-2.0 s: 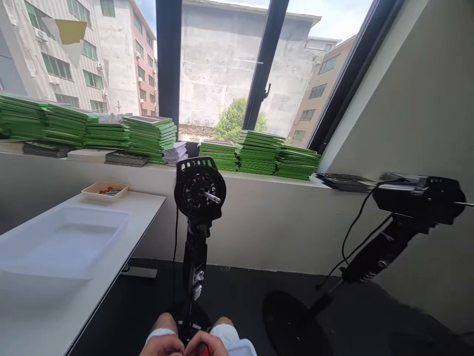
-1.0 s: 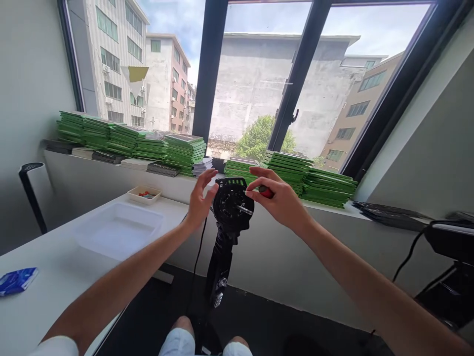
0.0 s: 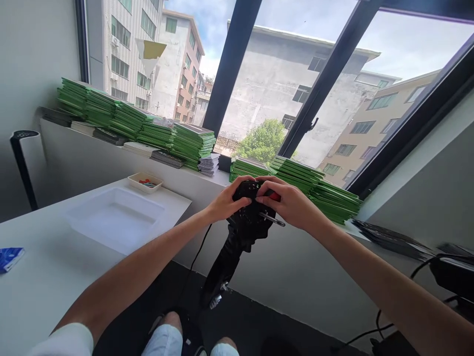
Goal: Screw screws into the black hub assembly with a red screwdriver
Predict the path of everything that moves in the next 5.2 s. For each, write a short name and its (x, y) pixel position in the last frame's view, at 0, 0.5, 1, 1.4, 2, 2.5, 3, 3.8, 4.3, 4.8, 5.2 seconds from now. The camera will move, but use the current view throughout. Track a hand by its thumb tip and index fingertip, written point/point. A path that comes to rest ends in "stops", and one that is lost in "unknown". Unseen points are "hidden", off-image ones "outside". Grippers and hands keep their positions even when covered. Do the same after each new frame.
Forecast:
red-handled screwdriver: (274, 196) (271, 199) (278, 204) (274, 204) (279, 204) (316, 212) (301, 201) (303, 200) (303, 200) (302, 204) (292, 202)
left hand: (249, 200)/(254, 182) (249, 201)/(254, 181) (254, 204)/(256, 189) (255, 204)/(261, 193) (256, 202)/(261, 197) (255, 201)/(258, 198) stops
right hand: (258, 197)/(260, 200) (256, 197)/(261, 199) (259, 201)/(258, 203) (260, 201)/(260, 203) (256, 198)/(259, 181) (309, 179)/(307, 203) (328, 168)/(322, 207) (340, 168)/(330, 208) (345, 176)/(321, 213) (305, 203)/(302, 199) (291, 206)/(291, 191)

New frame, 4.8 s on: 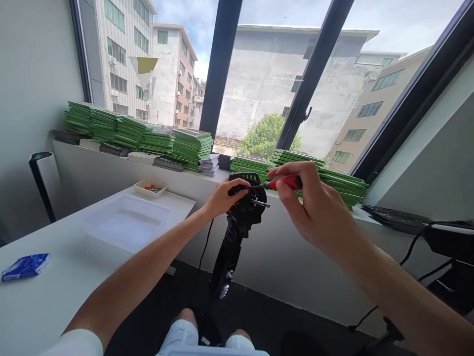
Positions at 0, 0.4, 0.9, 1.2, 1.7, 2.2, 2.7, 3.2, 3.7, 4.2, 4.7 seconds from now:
red-handled screwdriver: (277, 184) (272, 184) (283, 183) (283, 183) (278, 182) (287, 181) (278, 181) (282, 180) (275, 185) (280, 187) (278, 187)
right hand: (278, 182)/(278, 180) (270, 187)/(273, 175) (273, 180)/(285, 177) (272, 180)/(289, 177) (274, 184)/(280, 174) (277, 179)/(286, 178) (276, 182)/(285, 175) (277, 179)/(288, 174) (273, 187)/(285, 178) (275, 186)/(285, 181) (275, 188)/(282, 178)

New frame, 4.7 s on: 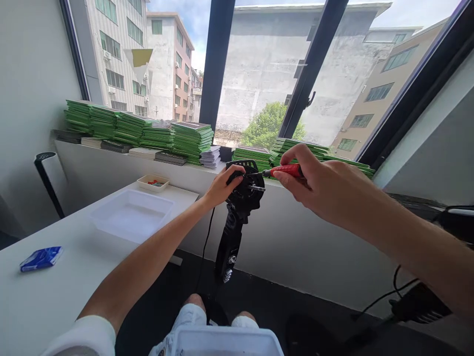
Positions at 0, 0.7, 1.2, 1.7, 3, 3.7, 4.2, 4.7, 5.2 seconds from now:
left hand: (241, 177)/(246, 173) (242, 177)/(248, 173) (241, 177)/(247, 174) (241, 177)/(246, 174) (241, 178)/(246, 175) (242, 178)/(247, 175) (241, 178)/(246, 175) (244, 176)/(246, 161) (241, 172)/(246, 162)
right hand: (275, 172)/(282, 163) (278, 167)/(287, 167) (279, 164)/(287, 166) (272, 174)/(276, 163) (280, 176)/(287, 175) (283, 175)/(292, 169) (283, 177)/(291, 175) (283, 176)/(285, 167) (276, 175)/(291, 165)

